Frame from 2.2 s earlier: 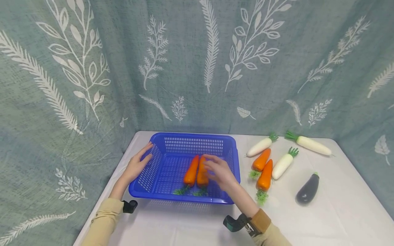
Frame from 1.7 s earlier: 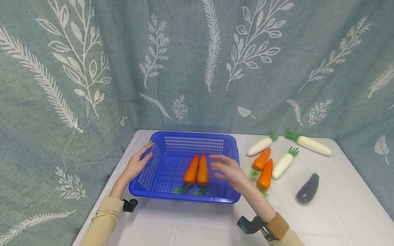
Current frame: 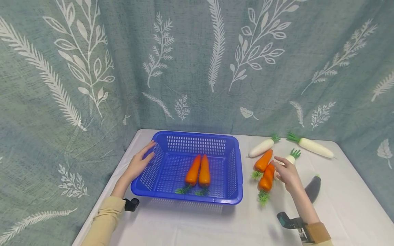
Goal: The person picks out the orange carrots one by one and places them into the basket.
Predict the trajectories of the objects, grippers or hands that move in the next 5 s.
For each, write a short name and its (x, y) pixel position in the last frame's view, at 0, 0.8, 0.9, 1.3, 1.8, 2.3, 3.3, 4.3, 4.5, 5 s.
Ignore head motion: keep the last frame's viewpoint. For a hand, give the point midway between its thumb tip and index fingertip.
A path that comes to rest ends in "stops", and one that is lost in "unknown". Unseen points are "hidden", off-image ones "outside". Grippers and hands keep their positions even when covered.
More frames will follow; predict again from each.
orange carrot with green leaves: (267, 178) (267, 178) (267, 177) (266, 176) (266, 176) (266, 176) (268, 176) (274, 167) (274, 165) (270, 164)
white radish with green top: (288, 163) (288, 163) (285, 166) (287, 169) (289, 169) stops
right hand: (264, 159) (258, 169) (257, 170) (254, 173) (252, 173) (252, 173) (255, 173) (262, 163) (263, 161) (259, 159)

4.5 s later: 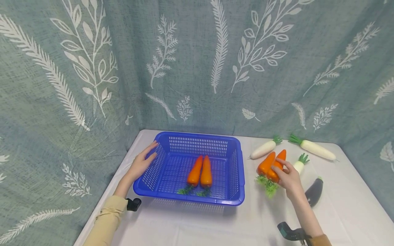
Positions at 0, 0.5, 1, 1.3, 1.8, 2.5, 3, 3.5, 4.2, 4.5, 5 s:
orange carrot with green leaves: (276, 167) (272, 165) (264, 163) (259, 162) (251, 159) (240, 158) (228, 157) (221, 159) (217, 162) (217, 163) (217, 167)
right hand: (265, 162) (261, 161) (253, 159) (249, 158) (242, 156) (230, 154) (219, 154) (212, 156) (207, 159) (206, 161) (206, 166)

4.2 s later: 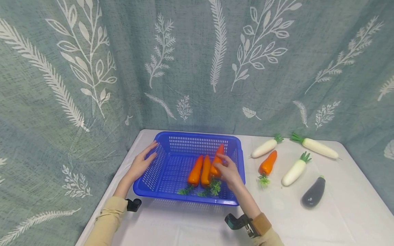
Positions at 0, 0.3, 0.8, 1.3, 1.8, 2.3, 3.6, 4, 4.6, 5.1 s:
orange carrot with green leaves: (217, 161) (217, 162) (217, 167) (216, 171) stops
right hand: (207, 159) (206, 160) (206, 165) (205, 170) (206, 171) (207, 166) (207, 162) (207, 158) (211, 154) (224, 150)

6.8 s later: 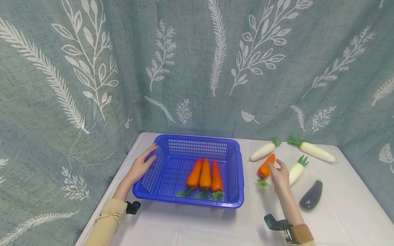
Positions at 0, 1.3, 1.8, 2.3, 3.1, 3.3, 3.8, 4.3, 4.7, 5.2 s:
orange carrot with green leaves: (266, 167) (266, 166) (266, 167) (265, 168) (265, 168) (266, 168) (269, 164) (272, 159) (273, 157) (269, 158)
right hand: (264, 161) (255, 163) (255, 165) (254, 164) (255, 164) (255, 164) (258, 161) (261, 156) (262, 153) (259, 155)

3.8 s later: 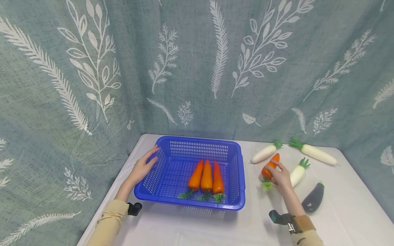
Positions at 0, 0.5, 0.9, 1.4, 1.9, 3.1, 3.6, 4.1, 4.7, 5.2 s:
orange carrot with green leaves: (270, 167) (273, 162) (274, 159) (270, 160) (261, 159) (239, 157) (231, 156) (224, 157) (215, 160) (205, 160)
right hand: (260, 163) (262, 158) (263, 156) (260, 157) (252, 155) (231, 153) (223, 154) (215, 155) (205, 157) (196, 157)

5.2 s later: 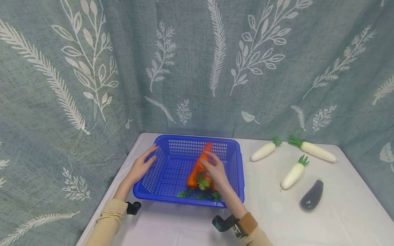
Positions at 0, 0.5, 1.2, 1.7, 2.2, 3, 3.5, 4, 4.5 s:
orange carrot with green leaves: (204, 159) (196, 159) (184, 162) (184, 165) (185, 170) (185, 172) stops
right hand: (194, 155) (185, 156) (173, 160) (172, 165) (172, 169) (173, 173) (174, 165) (186, 155) (204, 155)

